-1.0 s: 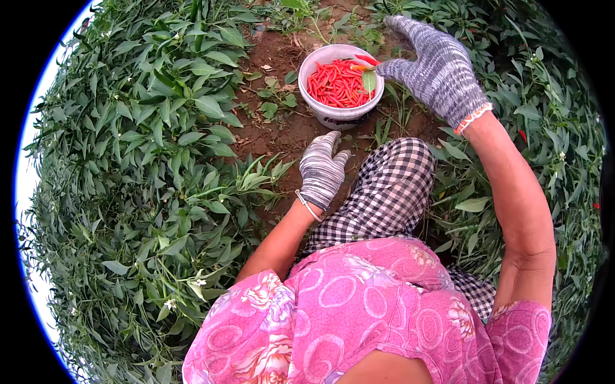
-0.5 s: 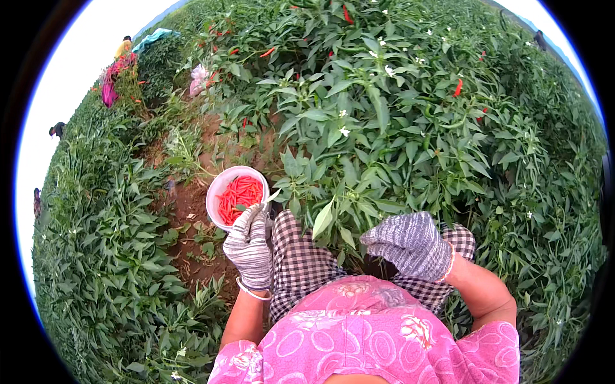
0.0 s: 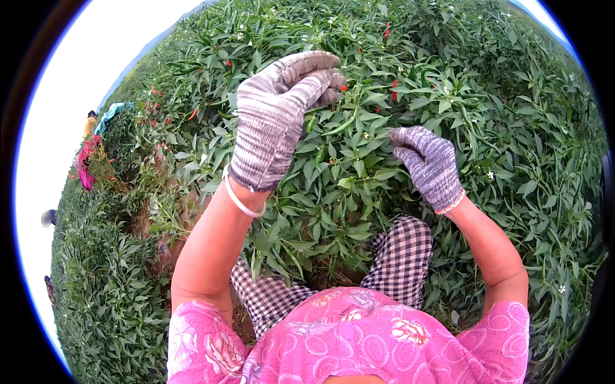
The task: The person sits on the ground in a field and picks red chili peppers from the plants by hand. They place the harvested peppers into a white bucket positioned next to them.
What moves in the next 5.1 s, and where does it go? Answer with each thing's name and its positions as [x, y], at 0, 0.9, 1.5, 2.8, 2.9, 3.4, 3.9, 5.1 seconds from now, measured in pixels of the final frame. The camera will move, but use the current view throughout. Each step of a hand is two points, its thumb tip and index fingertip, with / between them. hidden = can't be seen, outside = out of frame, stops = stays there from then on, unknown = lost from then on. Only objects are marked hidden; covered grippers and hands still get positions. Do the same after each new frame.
small bunch of red chili peppers: hidden [403, 105] [391, 106] [439, 112] [474, 82] [456, 109] [419, 97] [462, 121]
leafy chili plant branch: hidden hidden hidden [426, 100] [431, 116] [422, 143] [417, 154] [420, 149]
left hand: [323, 74]/[329, 60] [382, 103]/[375, 97] [384, 124]/[378, 121] [414, 96]/[412, 76] [414, 113]/[422, 101] [405, 141]/[417, 136] [407, 149]/[418, 147] [412, 159]/[415, 142]
right hand: [400, 152]/[396, 137] [394, 110]/[396, 101] [391, 113]/[390, 104] [432, 114]/[417, 109] [467, 81]/[453, 73] [444, 110]/[444, 108] [411, 102]/[419, 103] [462, 110]/[452, 107]

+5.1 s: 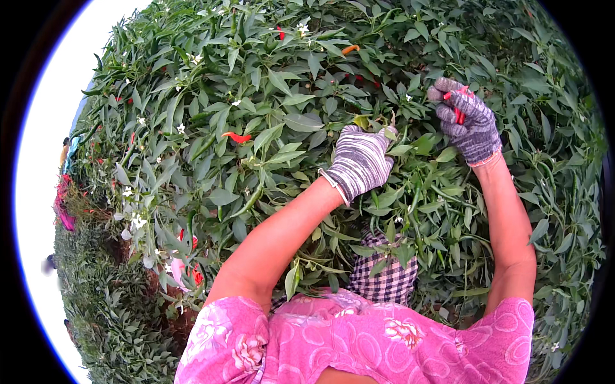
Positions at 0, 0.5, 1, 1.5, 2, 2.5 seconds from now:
small bunch of red chili peppers: [458, 106] [422, 84] [395, 71] [376, 64] [368, 65] [359, 66]
leafy chili plant branch: [396, 144] [390, 139] [388, 133] stops
right hand: [459, 88]/[442, 83] [382, 76]/[385, 74] [376, 80]/[376, 84] [366, 71]/[372, 73] [362, 83]/[364, 82] [357, 75]/[360, 83]

